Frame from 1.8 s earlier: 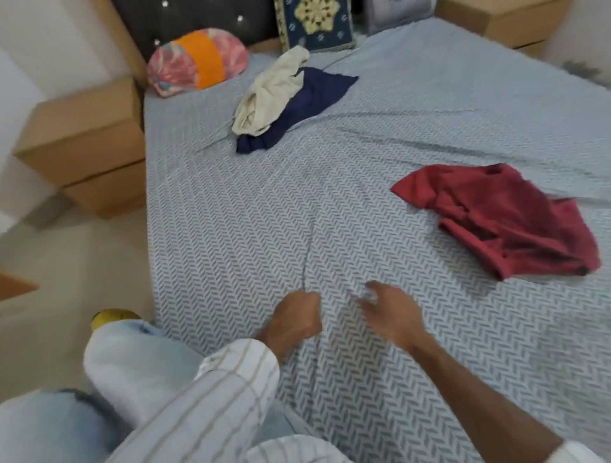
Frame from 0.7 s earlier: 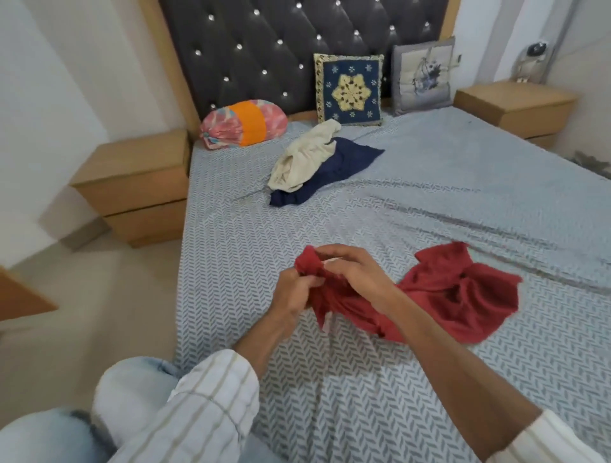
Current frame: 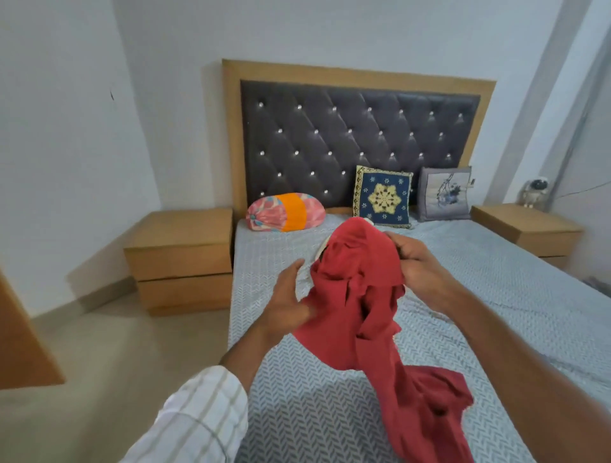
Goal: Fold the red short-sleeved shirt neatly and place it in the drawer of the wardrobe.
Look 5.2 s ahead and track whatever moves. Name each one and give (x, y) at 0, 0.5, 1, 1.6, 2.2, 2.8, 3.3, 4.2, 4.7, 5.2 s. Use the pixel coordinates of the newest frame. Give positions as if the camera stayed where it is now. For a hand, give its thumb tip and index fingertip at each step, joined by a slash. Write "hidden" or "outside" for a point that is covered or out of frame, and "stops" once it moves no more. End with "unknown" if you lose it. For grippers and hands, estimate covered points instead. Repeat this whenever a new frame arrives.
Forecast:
red short-sleeved polo shirt: (368, 325) (393, 286) (423, 303) (416, 337) (391, 390) (388, 177) (389, 336) (402, 434) (400, 444) (394, 421)
left hand: (321, 305)/(313, 262) (326, 217)/(322, 212) (337, 191)/(323, 176) (339, 234)/(358, 233) (303, 303)/(296, 305) (312, 113)/(323, 93) (296, 357)/(311, 360) outside outside outside
right hand: (377, 269)/(358, 247) (438, 233)/(436, 222) (526, 218)/(532, 207) (536, 232)/(538, 243) (482, 331)/(493, 343) (545, 149)/(529, 114) (519, 388)/(485, 363) outside outside outside

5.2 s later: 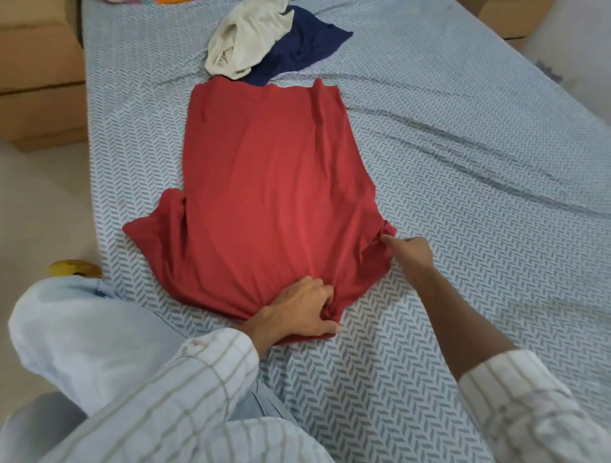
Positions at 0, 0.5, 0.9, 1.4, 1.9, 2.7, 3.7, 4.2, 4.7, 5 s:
red short-sleeved polo shirt: (272, 205) (274, 199) (279, 198) (295, 171) (358, 262) (319, 165) (263, 208) (239, 208) (242, 194) (243, 190)
left hand: (341, 329)/(326, 305) (327, 319)/(327, 317) (334, 316)/(334, 309) (397, 221)/(401, 221) (446, 237)/(439, 233) (417, 212)/(421, 183) (137, 241)/(131, 239) (102, 232)/(94, 233) (102, 241)/(100, 247) (87, 249)/(80, 249)
right hand: (381, 239)/(390, 251) (426, 248)/(427, 253) (446, 244)/(460, 241) (460, 245)/(465, 246) (461, 245)/(467, 246) (464, 248)/(465, 252) (154, 288)/(168, 280) (142, 291)/(144, 287) (124, 212)/(138, 206) (120, 211)/(123, 206)

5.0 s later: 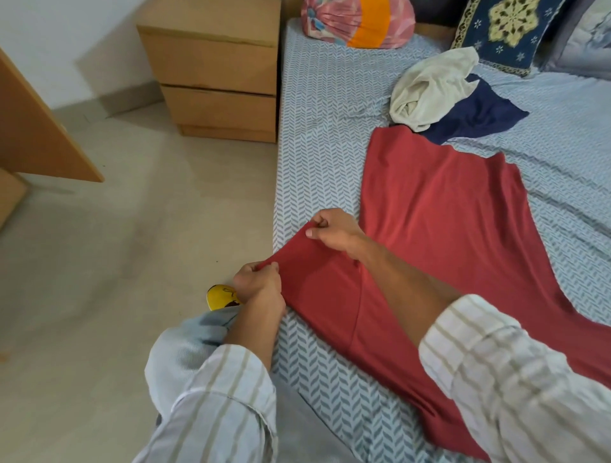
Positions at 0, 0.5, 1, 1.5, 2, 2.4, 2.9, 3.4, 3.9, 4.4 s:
red short-sleeved polo shirt: (458, 263) (463, 265) (419, 265) (408, 252) (411, 253) (432, 266) (469, 252) (462, 253) (483, 249) (462, 266)
left hand: (274, 263)/(270, 262) (316, 261)/(313, 238) (375, 228)/(357, 232) (356, 229)/(348, 237) (355, 231)/(348, 238) (356, 234)/(344, 240) (494, 200)/(488, 197) (529, 167)/(518, 162) (558, 191)/(543, 182) (570, 392)/(553, 347)
right hand: (307, 235)/(311, 231) (339, 215)/(341, 206) (366, 149)/(380, 149) (365, 129)/(379, 127) (372, 130)/(370, 130) (513, 207)/(510, 207) (563, 239)/(565, 246) (562, 238)/(563, 246) (548, 238)/(563, 247) outside

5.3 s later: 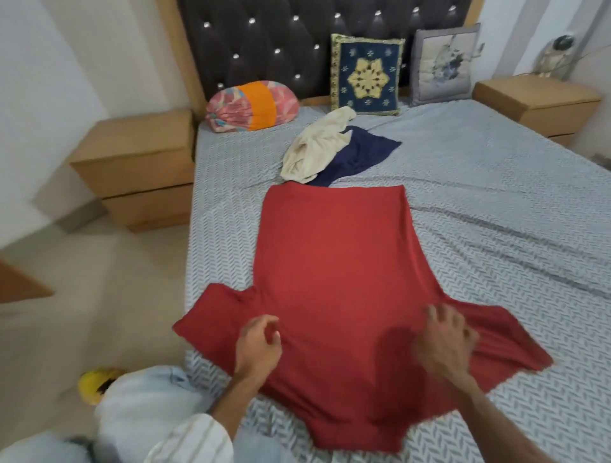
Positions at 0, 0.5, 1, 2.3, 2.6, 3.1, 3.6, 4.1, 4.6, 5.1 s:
red short-sleeved polo shirt: (344, 310) (331, 303) (325, 307) (364, 312) (358, 312) (362, 268) (362, 259) (368, 259) (363, 311) (358, 313)
left hand: (276, 337)/(279, 324) (203, 319)/(188, 335) (181, 318)/(172, 317) (306, 416)/(309, 389) (322, 386)/(313, 382) (299, 237)/(294, 246) (281, 179)/(275, 183) (324, 180)/(322, 193) (317, 337)/(301, 339) (306, 416)/(289, 398)
right hand: (417, 349)/(428, 317) (219, 360)/(226, 346) (224, 346)/(219, 342) (390, 305)/(394, 293) (364, 292)/(366, 279) (328, 284)/(335, 285) (329, 287)/(336, 288) (332, 293)/(339, 293) (328, 290)/(339, 294) (358, 295)/(377, 296)

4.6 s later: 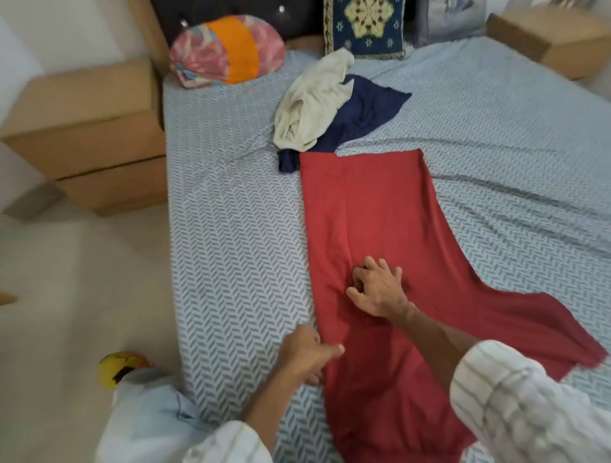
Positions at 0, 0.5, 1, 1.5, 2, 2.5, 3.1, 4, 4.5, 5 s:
red short-sleeved polo shirt: (396, 315) (395, 322) (403, 325) (400, 320) (405, 315) (389, 317) (390, 323) (378, 280) (374, 275) (370, 274)
left hand: (344, 351)/(324, 353) (347, 461)/(323, 440) (347, 461)/outside (348, 410)/(318, 422) (410, 385)/(397, 370) (365, 349)/(364, 349) (360, 372)/(356, 363) (399, 294)/(392, 284) (397, 293)/(394, 287) (388, 299)/(383, 304)
right hand: (348, 289)/(360, 290) (387, 295)/(407, 292) (423, 323)/(434, 309) (491, 307)/(506, 307) (579, 325)/(582, 331) (394, 392)/(378, 357) (492, 422)/(467, 392) (389, 211)/(408, 187) (383, 144)/(388, 142) (366, 166)/(361, 169)

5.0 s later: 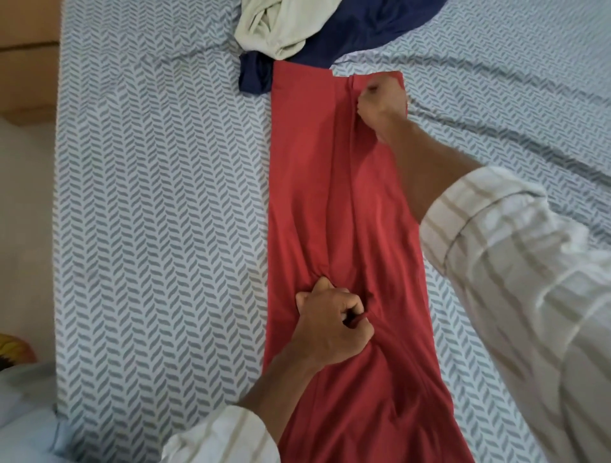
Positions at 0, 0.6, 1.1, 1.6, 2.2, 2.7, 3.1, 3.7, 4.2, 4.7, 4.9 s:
red short-sleeved polo shirt: (348, 272) (351, 304) (348, 347) (354, 370) (344, 361) (343, 324) (342, 313) (345, 292) (343, 281) (347, 265) (346, 268)
left hand: (367, 321)/(358, 329) (378, 349)/(352, 351) (334, 410)/(318, 389) (299, 439)/(281, 394) (286, 366)/(260, 368) (273, 362)/(259, 366) (279, 368)/(253, 359) (293, 314)/(252, 353) stops
right hand: (374, 98)/(364, 103) (402, 352)/(391, 339) outside/(412, 417) outside (357, 315)/(351, 312) (338, 242)/(344, 243) (329, 196)/(341, 195) (331, 130)/(338, 133) (317, 84)/(339, 86) (344, 61)/(342, 56) (386, 74)/(388, 71)

